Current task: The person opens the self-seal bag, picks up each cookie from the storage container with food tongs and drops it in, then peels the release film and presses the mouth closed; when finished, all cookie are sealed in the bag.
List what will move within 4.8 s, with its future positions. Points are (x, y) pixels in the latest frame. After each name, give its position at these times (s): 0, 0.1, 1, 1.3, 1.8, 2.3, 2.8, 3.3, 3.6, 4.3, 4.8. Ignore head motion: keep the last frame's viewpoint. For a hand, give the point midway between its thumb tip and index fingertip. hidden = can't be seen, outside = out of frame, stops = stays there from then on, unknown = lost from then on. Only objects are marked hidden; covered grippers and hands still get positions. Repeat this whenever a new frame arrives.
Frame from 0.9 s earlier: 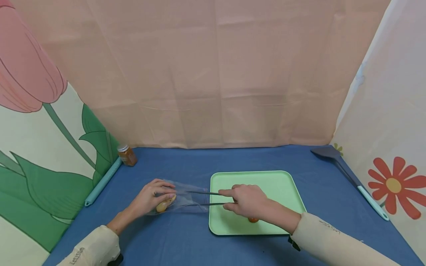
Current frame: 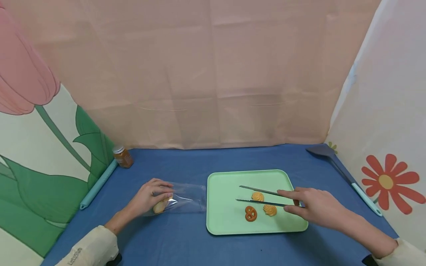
metal food tongs: (270, 198) (276, 199) (284, 203) (284, 202) (284, 202) (284, 199) (278, 198) (267, 196) (257, 195) (235, 196) (227, 195)
round swirl butter cookie: (258, 197) (258, 197) (258, 197) (258, 197) (258, 197) (258, 193) (250, 192) (239, 191) (229, 193) (208, 195) (201, 195)
right hand: (276, 201) (282, 202) (293, 208) (293, 208) (294, 207) (293, 205) (286, 202) (275, 199) (266, 199) (245, 198) (236, 197)

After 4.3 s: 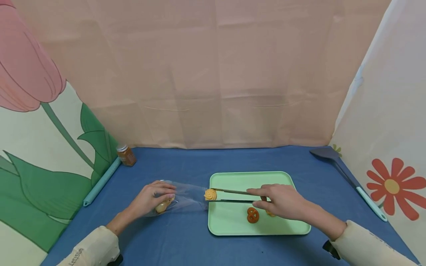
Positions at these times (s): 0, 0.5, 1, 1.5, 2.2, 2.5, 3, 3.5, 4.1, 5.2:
metal food tongs: (237, 197) (229, 196) (222, 198) (209, 198) (196, 197) (192, 196) (188, 196) (186, 194) (200, 194) (270, 202)
round swirl butter cookie: (210, 195) (203, 195) (197, 198) (183, 198) (172, 198) (170, 199) hidden hidden hidden hidden
right hand: (247, 199) (238, 198) (230, 199) (215, 199) (202, 198) (198, 197) (193, 197) (190, 195) (210, 196) (278, 206)

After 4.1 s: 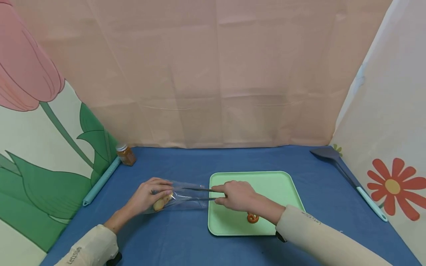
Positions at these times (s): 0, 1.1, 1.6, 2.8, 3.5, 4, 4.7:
metal food tongs: (200, 194) (270, 202) (283, 215) (284, 217) (284, 217) (285, 217) (278, 210)
brown pretzel-shaped cookie: (252, 217) (252, 217) (252, 217) (253, 214) (253, 213) (253, 213) (246, 205)
right hand: (210, 197) (278, 206) (292, 218) (291, 220) (293, 220) (293, 220) (287, 213)

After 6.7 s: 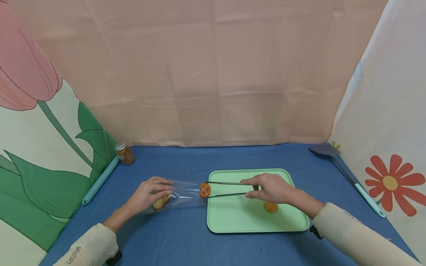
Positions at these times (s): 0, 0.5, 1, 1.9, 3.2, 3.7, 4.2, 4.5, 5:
metal food tongs: (232, 189) (229, 192) (218, 194) (194, 191) (188, 191) (201, 193) (231, 194) (252, 194) (294, 206)
brown pretzel-shaped cookie: (205, 190) (202, 194) (192, 197) (171, 196) stops
right hand: (240, 191) (237, 193) (226, 194) (202, 193) (197, 194) (212, 196) (238, 198) (260, 198) (301, 212)

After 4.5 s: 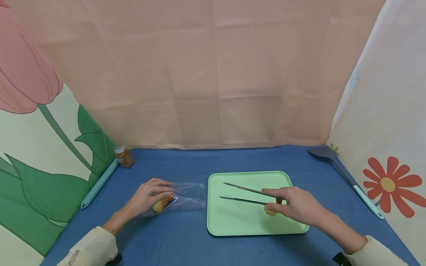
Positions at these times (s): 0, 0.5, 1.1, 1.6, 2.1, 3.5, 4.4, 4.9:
metal food tongs: (252, 196) (294, 208) (301, 215) (301, 215) (301, 214) (269, 198) (239, 195) (231, 196)
round swirl butter cookie: (270, 211) (270, 211) (270, 208) (270, 207) (269, 205) (239, 194) (210, 193) (204, 195)
right hand: (260, 200) (301, 213) (310, 220) (311, 222) (309, 221) (278, 202) (246, 197) (238, 197)

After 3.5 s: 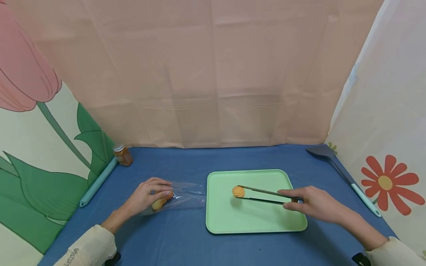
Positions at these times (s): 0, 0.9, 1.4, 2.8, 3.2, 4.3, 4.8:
metal food tongs: (268, 197) (238, 193) (230, 194) (192, 196) (187, 195) (209, 198) (237, 196)
round swirl butter cookie: (238, 192) (209, 191) (203, 193) (167, 199) hidden hidden hidden
right hand: (277, 200) (245, 195) (238, 195) (195, 197) (191, 195) (223, 201) (247, 199)

